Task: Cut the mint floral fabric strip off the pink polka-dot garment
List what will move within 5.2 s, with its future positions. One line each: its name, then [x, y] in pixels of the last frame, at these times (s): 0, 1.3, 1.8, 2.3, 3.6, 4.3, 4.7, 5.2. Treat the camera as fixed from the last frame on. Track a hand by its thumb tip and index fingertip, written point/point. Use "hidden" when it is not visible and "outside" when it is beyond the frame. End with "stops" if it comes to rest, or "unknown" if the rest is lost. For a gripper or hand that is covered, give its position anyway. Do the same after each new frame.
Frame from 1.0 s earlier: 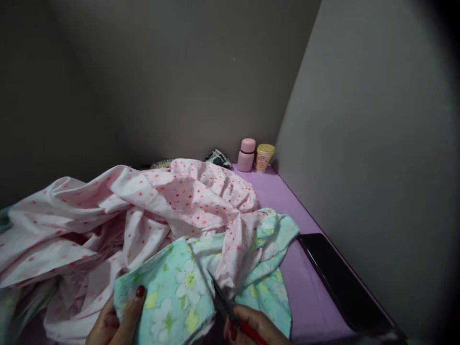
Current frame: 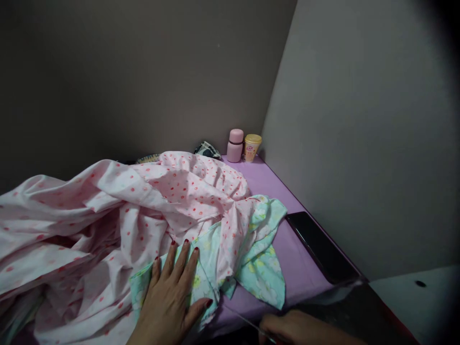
red-handled scissors: [264, 334] [243, 298] [251, 331] [241, 322] [234, 305] [233, 312] stops
mint floral fabric strip: [201, 268] [201, 278] [189, 284] [188, 282] hidden [201, 275] [198, 264] [198, 261]
left hand: [203, 291]/[199, 251] [191, 245]/[190, 235] [201, 262]/[196, 263] [200, 265]/[200, 264] unknown
right hand: outside/[259, 342] [245, 335]/[235, 301] outside [233, 338]/[236, 344] [227, 327]/[224, 328] [223, 331]/[221, 329] [228, 323]/[225, 332] [224, 334]/[227, 337]

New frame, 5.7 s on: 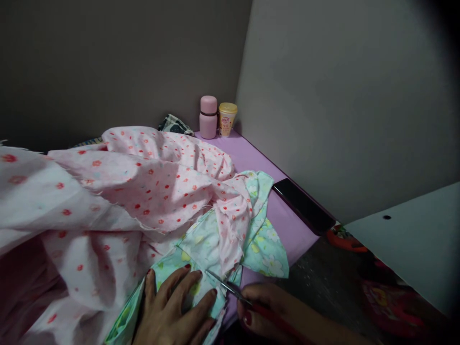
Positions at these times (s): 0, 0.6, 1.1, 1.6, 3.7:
red-handled scissors: [248, 303] [266, 321] [269, 293] [286, 279] [286, 171]
mint floral fabric strip: [197, 264] [198, 263] [203, 273] [201, 289] [162, 309]
pink polka-dot garment: [116, 201] [116, 201] [116, 201] [116, 201] [77, 196]
right hand: [245, 329]/[250, 331] outside/[251, 328] [296, 290]/[231, 287] [276, 319]/[248, 265] [239, 232]/[232, 196]

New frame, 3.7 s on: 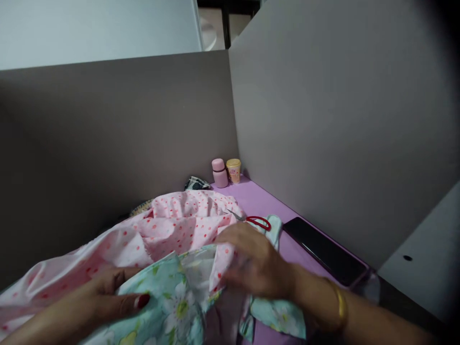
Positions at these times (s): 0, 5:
mint floral fabric strip: [172, 297] [188, 263]
pink polka-dot garment: [144, 244] [130, 234]
left hand: [151, 300]/[169, 290] [185, 254]/[192, 238]
right hand: [222, 266]/[216, 241] [189, 299]/[184, 268]

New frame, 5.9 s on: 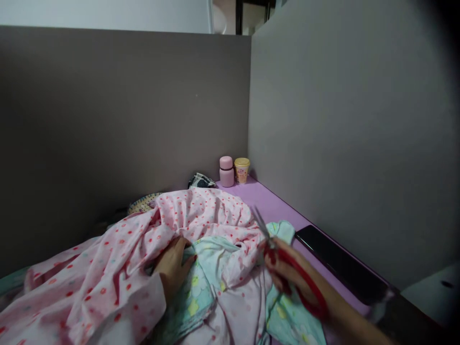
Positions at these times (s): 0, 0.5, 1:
red-handled scissors: [280, 259] [269, 291] [255, 331]
mint floral fabric strip: [198, 283] [187, 293] [202, 284]
left hand: [193, 254]/[192, 247] [198, 263]/[191, 268] [201, 277]/[197, 258]

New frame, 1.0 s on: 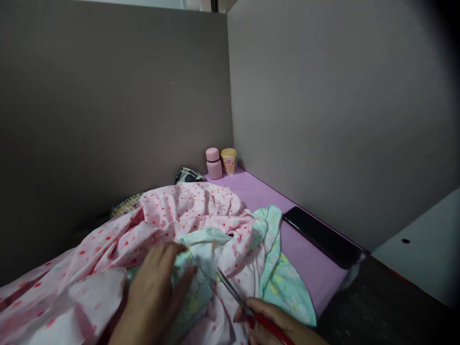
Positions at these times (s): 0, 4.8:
left hand: [194, 271]/[189, 253] [189, 250]/[179, 239]

